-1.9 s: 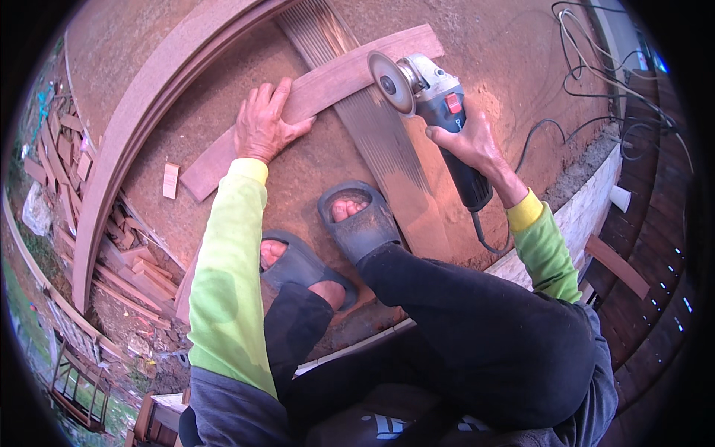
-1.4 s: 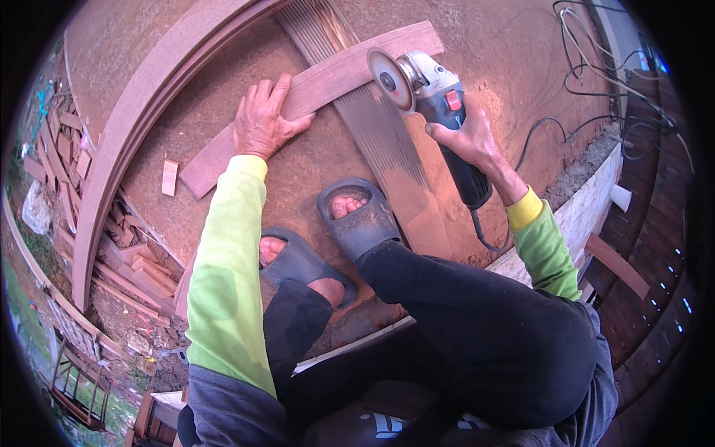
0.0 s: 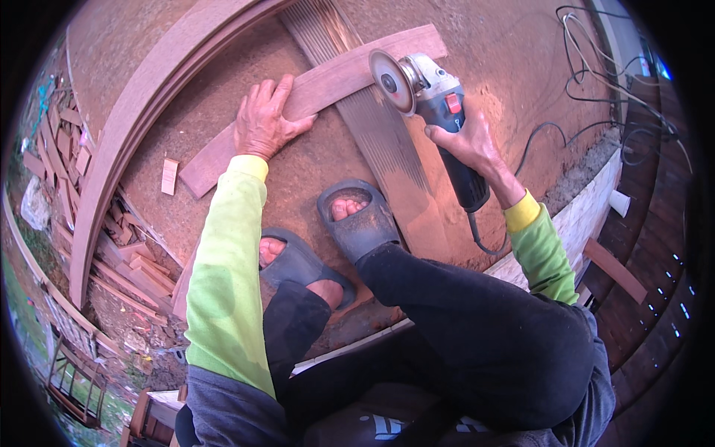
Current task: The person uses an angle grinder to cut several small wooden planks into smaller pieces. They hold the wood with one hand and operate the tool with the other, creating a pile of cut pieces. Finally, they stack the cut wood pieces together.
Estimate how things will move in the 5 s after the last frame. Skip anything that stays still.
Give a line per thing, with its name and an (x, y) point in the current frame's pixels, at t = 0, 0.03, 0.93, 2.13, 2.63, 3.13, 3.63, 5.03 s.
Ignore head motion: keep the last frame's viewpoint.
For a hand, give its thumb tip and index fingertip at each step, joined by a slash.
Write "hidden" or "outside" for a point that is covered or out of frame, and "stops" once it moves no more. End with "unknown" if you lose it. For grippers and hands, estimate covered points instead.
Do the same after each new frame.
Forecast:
angle grinder: (439, 110) (439, 109) (438, 108) (436, 102) (436, 102) (436, 102) (435, 101) (432, 96)
right hand: (430, 128)/(448, 108) (430, 128)/(448, 108) (428, 127)/(445, 105) (428, 122)/(441, 102) (427, 120)/(440, 100) (426, 120)/(440, 100) (425, 120)/(439, 97) (423, 114)/(438, 94)

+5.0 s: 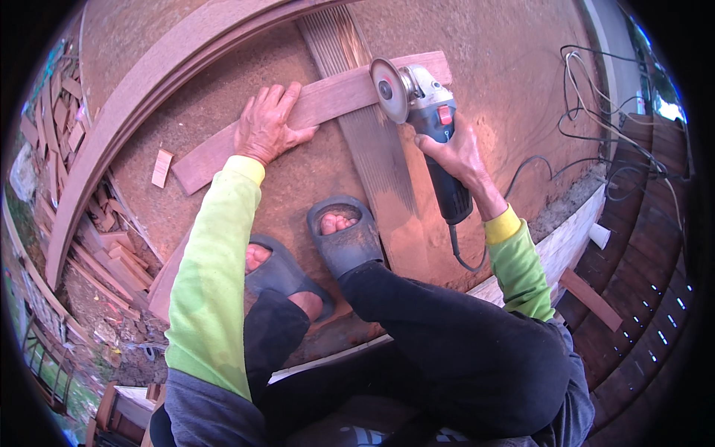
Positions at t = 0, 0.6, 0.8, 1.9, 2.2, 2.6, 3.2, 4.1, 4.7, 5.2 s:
angle grinder: (431, 122) (432, 117) (433, 115) (430, 106) (430, 106) (429, 109) (433, 119) (503, 155) (494, 149) (485, 151)
short curved wooden plank: (303, 107) (301, 108) (301, 109) (299, 110) (290, 113) (278, 117) (275, 119) (266, 125) stops
small wooden offcut: hidden hidden hidden hidden hidden (418, 61) (418, 61) (409, 75) (108, 243) hidden
right hand: (420, 139)/(436, 120) (419, 134)/(438, 118) (420, 133)/(438, 117) (420, 124)/(434, 109) (420, 124)/(436, 111) (419, 126)/(434, 114) (419, 134)/(437, 122) (496, 143)/(497, 145) (490, 137)/(489, 138) (481, 138)/(484, 136)

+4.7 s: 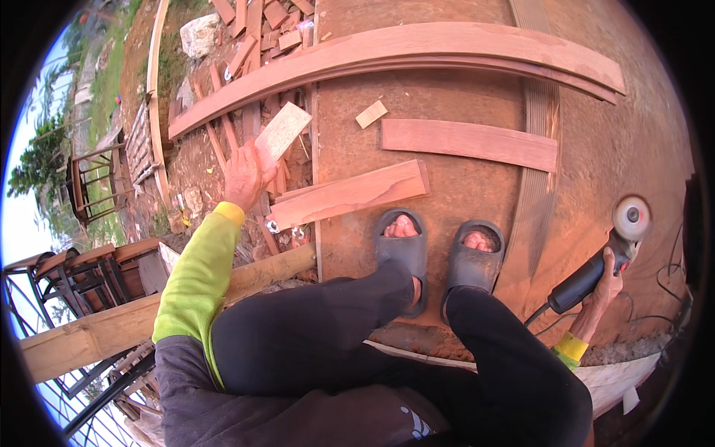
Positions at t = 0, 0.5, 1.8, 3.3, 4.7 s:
angle grinder: (606, 259) (600, 256) (593, 255) (576, 208) (596, 215)
short curved wooden plank: (471, 140) (471, 140) (444, 127) (356, 196) (356, 196)
left hand: (275, 168)/(253, 142) (321, 167)/(292, 142) (416, 150)/(417, 109) (543, 284)/(547, 253) (471, 239)/(470, 207)
right hand: (608, 247)/(606, 249) (603, 243)/(604, 245) (595, 241)/(596, 244) (592, 204)/(579, 194) (603, 209)/(590, 204)

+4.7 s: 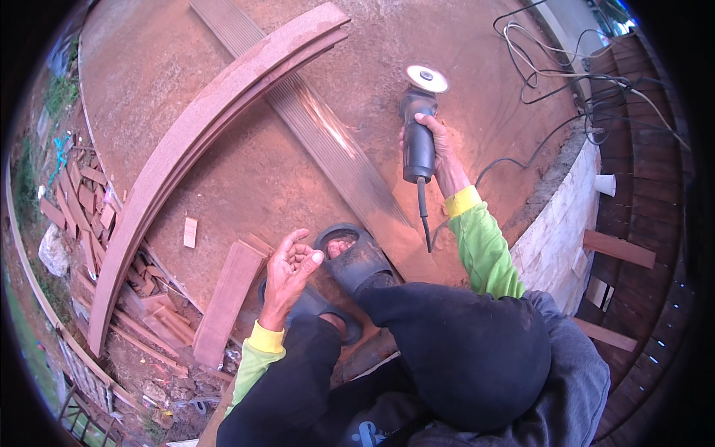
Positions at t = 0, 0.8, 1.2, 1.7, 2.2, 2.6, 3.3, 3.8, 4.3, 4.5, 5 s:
stack of short wooden planks: (231, 302) (231, 302) (231, 302) (231, 302) (216, 315) (215, 327) (210, 335) (211, 340) (202, 339) (185, 347) (108, 396)
left hand: (322, 255)/(307, 230) (313, 256)/(302, 238) (302, 261)/(290, 245) (251, 288)/(217, 274) (246, 306)/(208, 290) (216, 357)/(210, 361) (191, 348)/(193, 337) (200, 331)/(205, 329) (192, 326)/(195, 326) (178, 329)/(173, 331) (179, 336)/(105, 322)
right hand: (417, 116)/(408, 123) (417, 115)/(423, 126) (414, 120)/(425, 134) (418, 120)/(430, 132) (367, 143)/(372, 126) (312, 195)/(282, 172) (259, 238)/(250, 214) (275, 260)/(230, 246) (273, 264)/(228, 244) (272, 271)/(230, 241) (115, 341)/(97, 266)

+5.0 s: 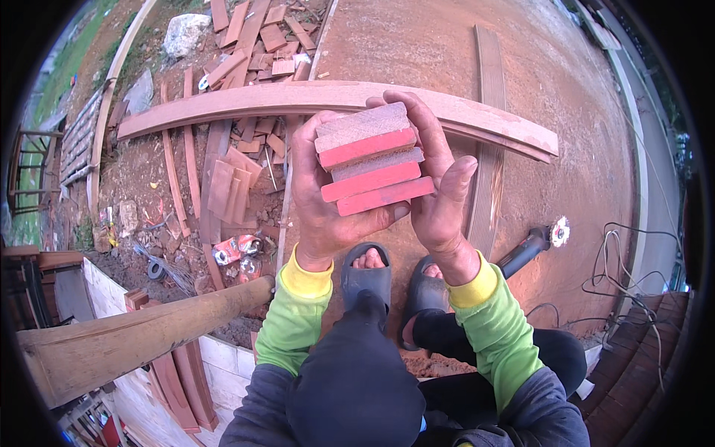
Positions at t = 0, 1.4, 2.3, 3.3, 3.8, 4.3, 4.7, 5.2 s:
stack of short wooden planks: (370, 160) (326, 149) hidden outside (216, 420) (240, 410) (245, 405) (244, 407)
left hand: (414, 214)/(338, 119) (332, 195)/(331, 153) unknown
right hand: (476, 167)/(393, 94) (383, 131)/(345, 89) (503, 373)/(653, 341) outside (258, 407)/(205, 391) (259, 391)/(223, 388) (266, 381)/(230, 379) (253, 381)/(230, 380)

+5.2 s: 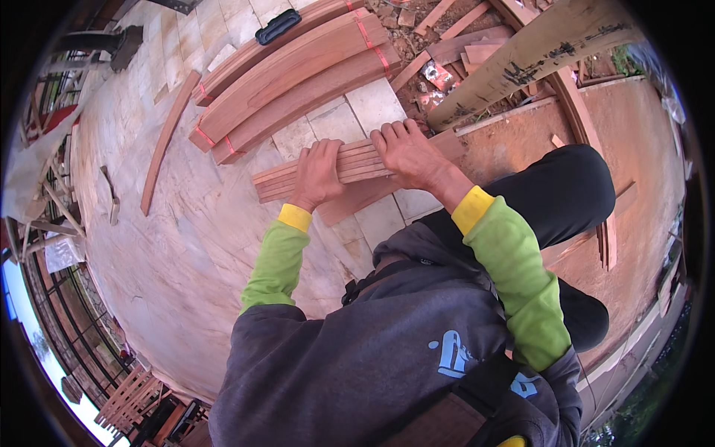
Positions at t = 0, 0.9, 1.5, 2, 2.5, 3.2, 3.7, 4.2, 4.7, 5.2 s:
stack of short wooden planks: (333, 169) (317, 162) (316, 164) (316, 163) (316, 165) (337, 150) stops
left hand: (343, 181)/(340, 142) (329, 173)/(316, 137) (324, 173)/(322, 136) (341, 171)/(326, 134) (354, 168)/(327, 132) (358, 63)/(334, 36) (363, 57)/(348, 20) (367, 55)/(352, 19) (371, 57)/(354, 23) (371, 56)/(359, 32)
right hand: (395, 157)/(380, 133) (588, 138)/(597, 110) (576, 141)/(589, 116) (638, 176)/(645, 153) (639, 227)/(646, 219) (608, 273)/(613, 269) (602, 274)/(606, 270) stops

